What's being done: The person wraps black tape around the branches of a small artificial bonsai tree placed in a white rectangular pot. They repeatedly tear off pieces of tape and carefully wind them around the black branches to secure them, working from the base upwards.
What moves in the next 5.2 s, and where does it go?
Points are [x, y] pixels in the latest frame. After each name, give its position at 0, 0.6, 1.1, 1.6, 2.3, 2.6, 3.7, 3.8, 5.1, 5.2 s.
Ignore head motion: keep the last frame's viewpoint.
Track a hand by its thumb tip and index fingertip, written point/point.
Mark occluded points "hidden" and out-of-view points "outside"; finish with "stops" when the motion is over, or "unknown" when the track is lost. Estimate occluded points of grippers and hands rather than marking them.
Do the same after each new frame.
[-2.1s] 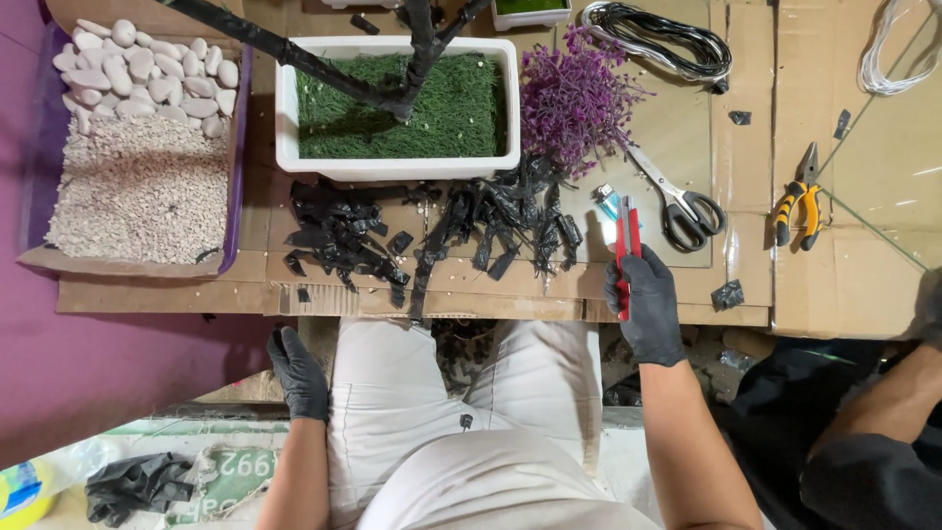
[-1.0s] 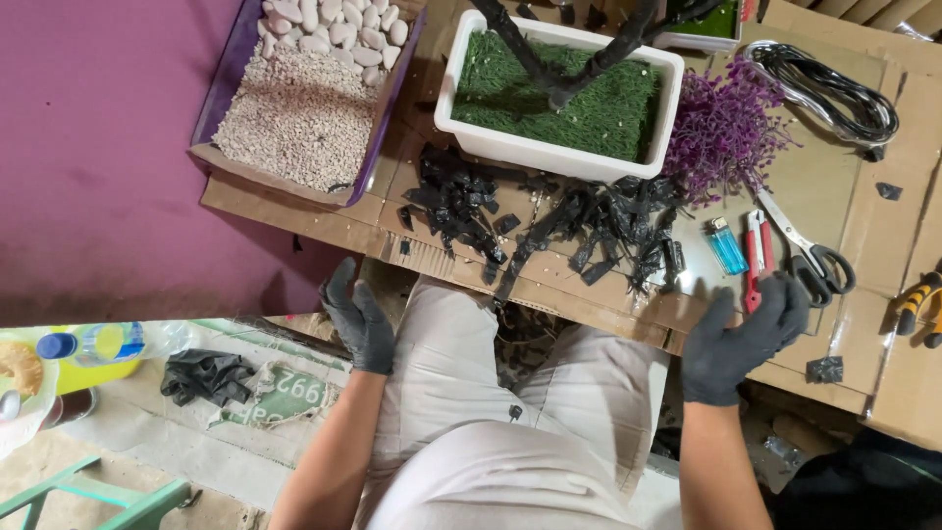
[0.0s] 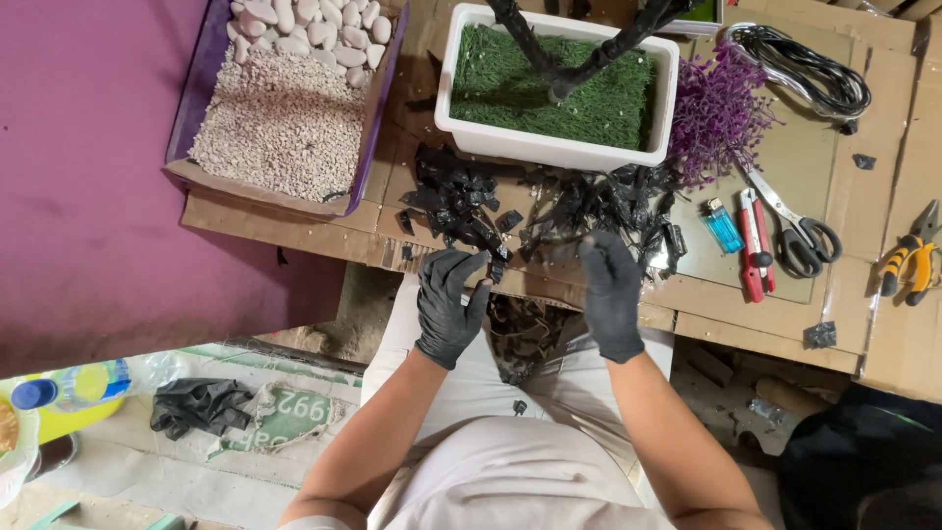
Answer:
long black tape strip: [556, 247] [630, 213] [625, 226] [611, 229] [579, 263] [631, 215] hidden hidden hidden hidden
left hand: [490, 278]/[484, 254] [532, 285]/[541, 263] [623, 197]/[619, 194] [612, 195]/[600, 188] [628, 214]/[623, 220] [676, 179]/[682, 163] [458, 81]/[440, 39] [457, 58]/[434, 4] [448, 98]/[442, 92] [453, 76]/[448, 68]
right hand: [571, 235]/[567, 237] [690, 229]/[681, 212] [670, 272]/[669, 243] [699, 279]/[695, 266] [693, 297]/[692, 271] [649, 247]/[641, 242] [711, 121]/[726, 111] [698, 101]/[714, 96] [663, 110]/[681, 98] [662, 121]/[676, 112]

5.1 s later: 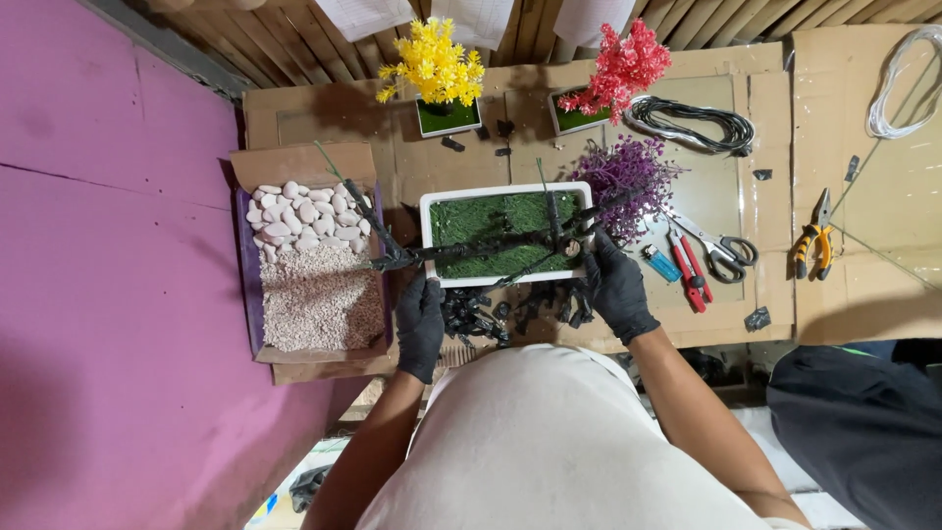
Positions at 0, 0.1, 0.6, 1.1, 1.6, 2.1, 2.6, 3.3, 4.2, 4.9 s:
white rectangular pot with black bonsai branches: [508, 234] [507, 236] [506, 236] [513, 238] [515, 230] [526, 243] [526, 244] [517, 236] stops
left hand: [435, 281]/[428, 270] [435, 273]/[429, 260] [439, 269]/[432, 253] [444, 252]/[434, 235] [442, 252]/[426, 236] [443, 235]/[420, 231] [440, 247]/[425, 234] [462, 252]/[445, 260] [476, 286]/[462, 263] [495, 284]/[485, 267]
right hand: [583, 252]/[595, 232] [585, 256]/[595, 238] [585, 256]/[592, 231] [582, 253]/[582, 242] [585, 240]/[587, 219] [606, 269]/[614, 250] [625, 273]/[627, 273] [591, 255]/[591, 239] [644, 178]/[655, 157] [707, 178]/[718, 168]

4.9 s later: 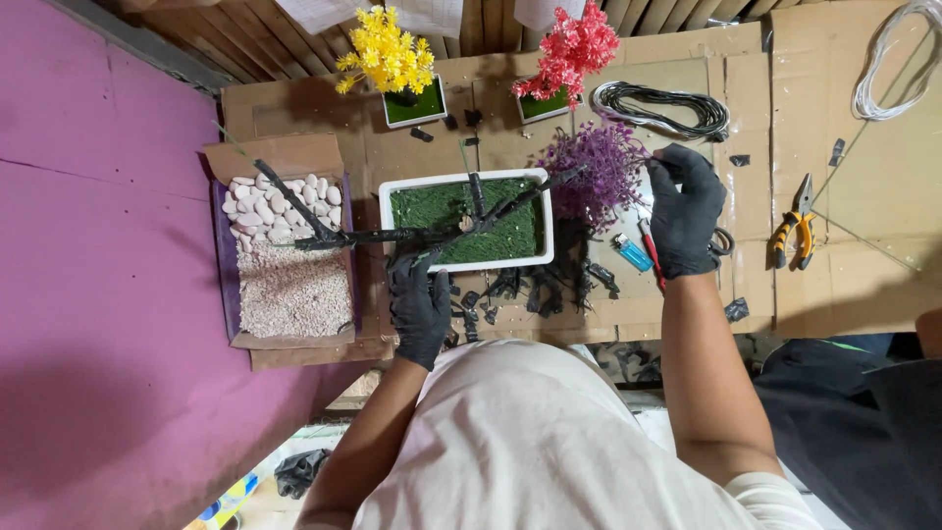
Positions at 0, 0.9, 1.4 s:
small purple flower sprig: [633, 159] [641, 185] [701, 208]
left hand: [443, 269]/[433, 252] [494, 279]/[496, 257] [439, 317]/[445, 301]
right hand: [647, 158]/[656, 147] [643, 217]/[643, 206] [642, 251]/[640, 247]

